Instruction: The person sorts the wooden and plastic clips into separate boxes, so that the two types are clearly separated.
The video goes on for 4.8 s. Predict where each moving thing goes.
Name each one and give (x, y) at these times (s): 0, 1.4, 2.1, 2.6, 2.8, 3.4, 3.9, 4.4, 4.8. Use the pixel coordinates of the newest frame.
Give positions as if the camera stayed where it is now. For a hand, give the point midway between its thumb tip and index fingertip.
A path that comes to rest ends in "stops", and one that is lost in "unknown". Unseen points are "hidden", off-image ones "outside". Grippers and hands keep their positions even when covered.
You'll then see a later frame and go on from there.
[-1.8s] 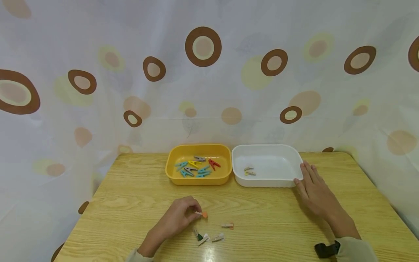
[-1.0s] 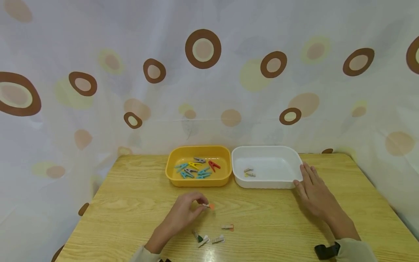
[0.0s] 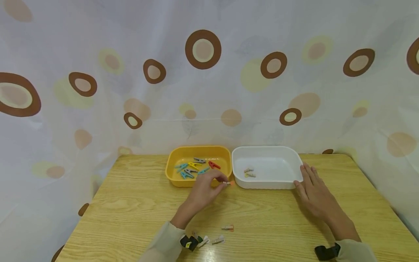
wooden clip with bright orange decoration: (229, 183) (245, 158) (245, 154) (246, 154) (245, 154) (243, 165) stops
left hand: (232, 180) (247, 159) (248, 154) (248, 154) (248, 155) (248, 155) (246, 157) (239, 163) (236, 170)

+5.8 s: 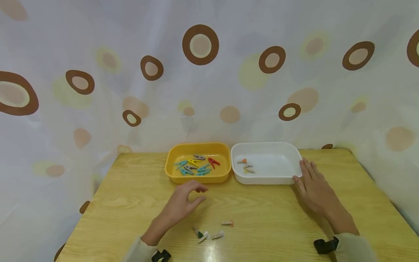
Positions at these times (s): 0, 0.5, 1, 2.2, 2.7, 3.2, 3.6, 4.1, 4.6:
wooden clip with dark green heart: (198, 233) (198, 233) (198, 233) (199, 227) (201, 216) (208, 203) (219, 192) (229, 179) (238, 170)
left hand: (212, 192) (207, 204) (203, 216) (204, 223) (206, 214) (212, 200) (221, 190) (231, 178) (240, 169)

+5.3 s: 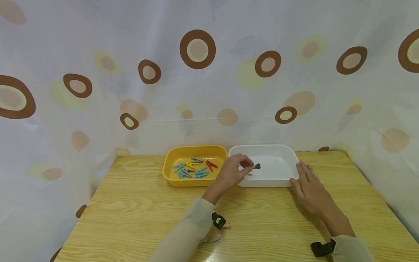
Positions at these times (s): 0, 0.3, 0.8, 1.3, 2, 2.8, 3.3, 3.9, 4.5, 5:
wooden clip with dark green heart: (255, 167) (261, 166) (264, 166) (265, 167) (263, 175) stops
left hand: (256, 166) (261, 165) (264, 165) (266, 166) (264, 165) (255, 171) (244, 181) (228, 194) (213, 211) (208, 224)

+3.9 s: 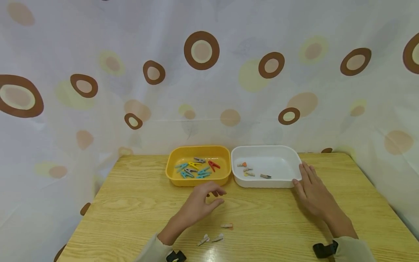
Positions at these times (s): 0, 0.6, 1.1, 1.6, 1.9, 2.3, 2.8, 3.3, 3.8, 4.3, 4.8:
wooden clip with white decoration: (204, 239) (204, 239) (204, 239) (204, 239) (204, 239) (205, 236) (208, 222) (214, 207) (223, 193) (230, 183) (243, 172)
left hand: (230, 194) (215, 211) (210, 224) (210, 232) (209, 237) (209, 232) (212, 219) (217, 204) (226, 191) (232, 182) (244, 171)

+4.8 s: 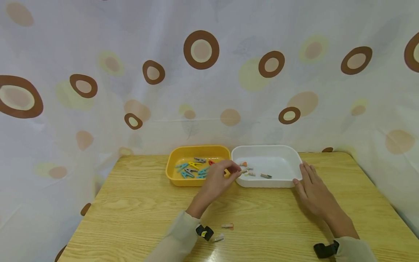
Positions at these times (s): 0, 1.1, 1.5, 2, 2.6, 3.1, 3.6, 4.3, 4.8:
wooden clip with white decoration: (244, 172) (261, 159) (265, 162) (267, 164) (265, 172) stops
left hand: (245, 171) (263, 158) (265, 161) (267, 161) (264, 161) (262, 166) (253, 173) (232, 187) (232, 202)

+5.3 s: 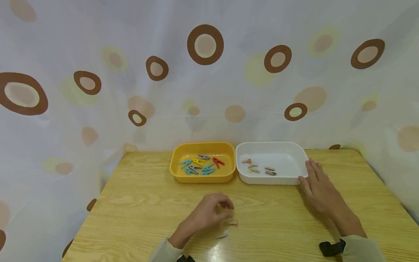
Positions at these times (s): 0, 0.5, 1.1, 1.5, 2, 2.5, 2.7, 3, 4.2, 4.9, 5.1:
wooden clip with pale orange decoration: (232, 223) (232, 223) (234, 221) (235, 217) (231, 204) (232, 197) (236, 189) (245, 170) (268, 156) (270, 158) (270, 159)
left hand: (237, 209) (236, 219) (235, 217) (235, 212) (232, 201) (234, 192) (237, 186) (244, 169) (268, 155) (270, 156) (270, 157)

